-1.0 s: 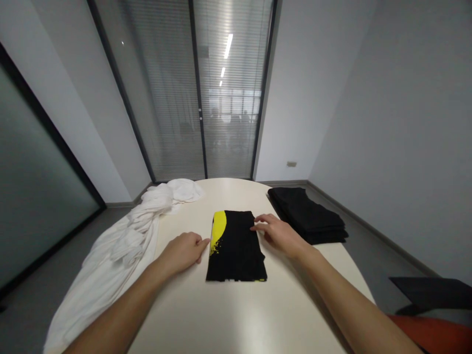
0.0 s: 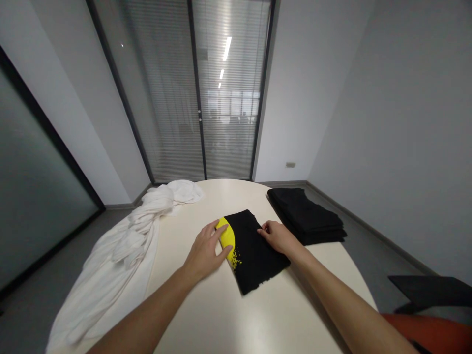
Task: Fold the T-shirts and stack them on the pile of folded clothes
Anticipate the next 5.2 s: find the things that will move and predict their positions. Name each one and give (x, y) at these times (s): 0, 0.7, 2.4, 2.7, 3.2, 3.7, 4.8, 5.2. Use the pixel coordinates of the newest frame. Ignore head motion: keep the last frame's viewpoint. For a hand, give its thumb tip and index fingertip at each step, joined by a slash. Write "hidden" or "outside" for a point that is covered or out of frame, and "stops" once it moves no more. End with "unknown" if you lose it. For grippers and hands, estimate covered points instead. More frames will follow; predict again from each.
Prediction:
black T-shirt with yellow print: (251, 250) (252, 249) hidden (305, 208) (305, 204) stops
white T-shirt: (141, 226) (141, 226) (141, 226) (141, 226) (141, 226) (146, 218) (206, 237) (199, 231)
left hand: (229, 245)/(228, 229) (240, 259)/(235, 232) (224, 243)/(217, 229) (224, 243)/(217, 229) (202, 230)/(197, 220) (173, 220)/(172, 210) (203, 226)/(207, 228) (189, 222)/(186, 208)

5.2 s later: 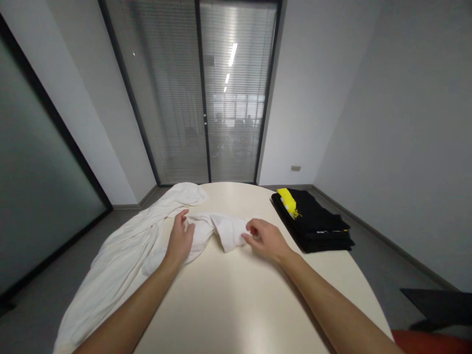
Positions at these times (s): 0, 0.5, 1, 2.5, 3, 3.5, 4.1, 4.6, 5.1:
white T-shirt: (203, 234) (213, 242) (211, 245) (211, 244) (208, 253) (206, 245) (209, 255) (220, 244) (226, 250)
left hand: (193, 225)/(191, 211) (221, 247)/(219, 218) (210, 233)/(211, 236) (203, 220)/(207, 224) (219, 235)/(211, 215) (193, 220)/(196, 212) (214, 235)/(216, 223) (208, 232)/(207, 221) (220, 253)/(222, 248)
right hand: (246, 234)/(249, 230) (252, 218)/(251, 212) (241, 247)/(239, 225) (257, 215)/(258, 212) (239, 240)/(235, 230) (250, 237)/(249, 236) (239, 251)/(232, 242) (268, 212)/(274, 201) (254, 230)/(254, 215)

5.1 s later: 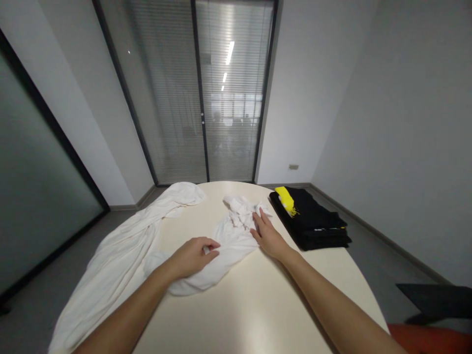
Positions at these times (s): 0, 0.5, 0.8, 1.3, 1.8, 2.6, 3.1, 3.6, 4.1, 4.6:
white T-shirt: (223, 249) (240, 264) (224, 259) (222, 250) (227, 252) (235, 252) (232, 247) (234, 247) (233, 248) (233, 262)
left hand: (218, 252)/(220, 247) (236, 287)/(243, 252) (224, 255)/(226, 242) (214, 258)/(214, 236) (217, 249)/(215, 237) (205, 234)/(208, 233) (207, 232)/(205, 225) (210, 247)/(216, 247) (214, 243)/(214, 245) (219, 250)/(219, 258)
right hand: (252, 229)/(252, 213) (250, 225)/(251, 225) (244, 245)/(233, 236) (260, 223)/(257, 222) (252, 242)/(243, 242) (249, 251)/(242, 234) (256, 247)/(246, 236) (263, 248)/(246, 236) (260, 246)/(246, 237) (251, 243)/(254, 245)

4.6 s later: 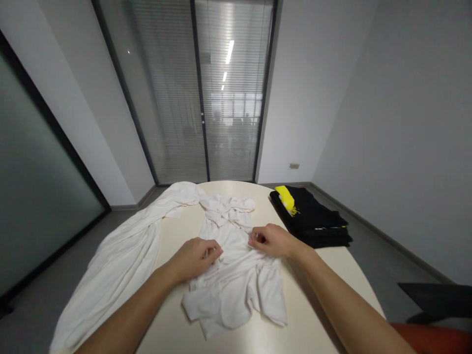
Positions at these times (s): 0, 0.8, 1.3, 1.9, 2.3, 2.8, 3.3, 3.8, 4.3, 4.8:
left hand: (220, 250)/(219, 258) (212, 250)/(216, 246) (180, 217)/(183, 216) (182, 222)/(187, 219) unknown
right hand: (251, 242)/(255, 245) (248, 243)/(248, 240) (270, 226)/(258, 217) (265, 214)/(262, 215) (277, 204)/(281, 207) (276, 223)/(267, 220) (285, 213)/(277, 202) (246, 235)/(249, 228) (244, 234)/(249, 232) (248, 237)/(247, 224)

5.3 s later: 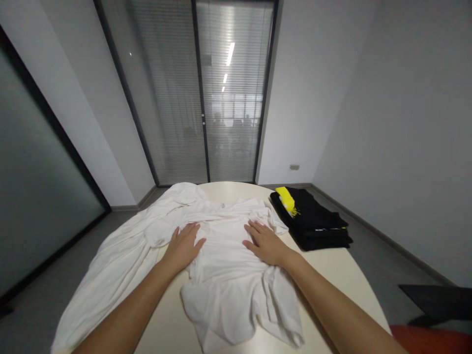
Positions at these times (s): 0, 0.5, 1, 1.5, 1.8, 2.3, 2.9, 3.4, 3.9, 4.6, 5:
white T-shirt: (229, 263) (229, 263) (231, 265) (230, 264) (230, 264) (228, 261) (227, 262) (227, 260) (226, 253) stops
left hand: (202, 240)/(201, 227) (191, 236)/(193, 231) (211, 247)/(209, 233) (203, 238)/(203, 227) (197, 241)/(200, 231) (189, 243)/(193, 232) (194, 237)/(194, 231) (209, 248)/(200, 229) (203, 240)/(205, 230) (209, 250)/(216, 239) (209, 249)/(219, 240)
right hand: (245, 243)/(245, 227) (250, 254)/(253, 239) (245, 245)/(248, 236) (248, 232)/(249, 225) (247, 239)/(249, 232) (250, 239)/(247, 226) (272, 228)/(274, 230) (264, 238)/(263, 212) (271, 220)/(273, 217) (281, 219)/(270, 214) (264, 257)/(250, 251)

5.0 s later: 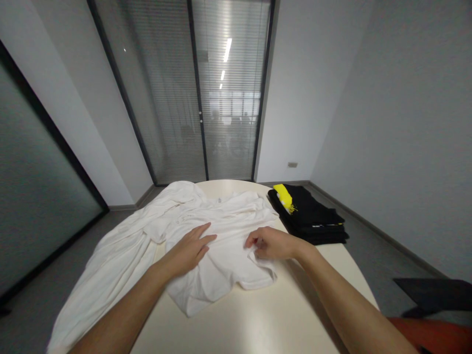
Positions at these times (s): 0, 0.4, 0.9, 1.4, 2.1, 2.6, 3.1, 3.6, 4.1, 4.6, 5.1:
white T-shirt: (224, 247) (227, 247) (232, 247) (234, 252) (229, 258) (229, 258) (228, 261) (229, 266) stops
left hand: (207, 246)/(217, 237) (209, 251)/(220, 252) (222, 282)/(229, 252) (222, 317)/(232, 256) (190, 289)/(193, 280) (184, 296)/(191, 291) (201, 284)/(190, 290) (200, 290)/(208, 238) (208, 286)/(209, 239) (206, 259)/(204, 234) (206, 251)/(204, 232)
right hand: (261, 253)/(247, 248) (269, 244)/(262, 249) (274, 246)/(272, 242) (270, 244)/(267, 239) (263, 256)/(262, 242) (262, 254)/(262, 241) (262, 252)/(262, 242) (272, 281)/(275, 265) (258, 270)/(248, 226) (268, 290)/(248, 236) (248, 260)/(247, 235)

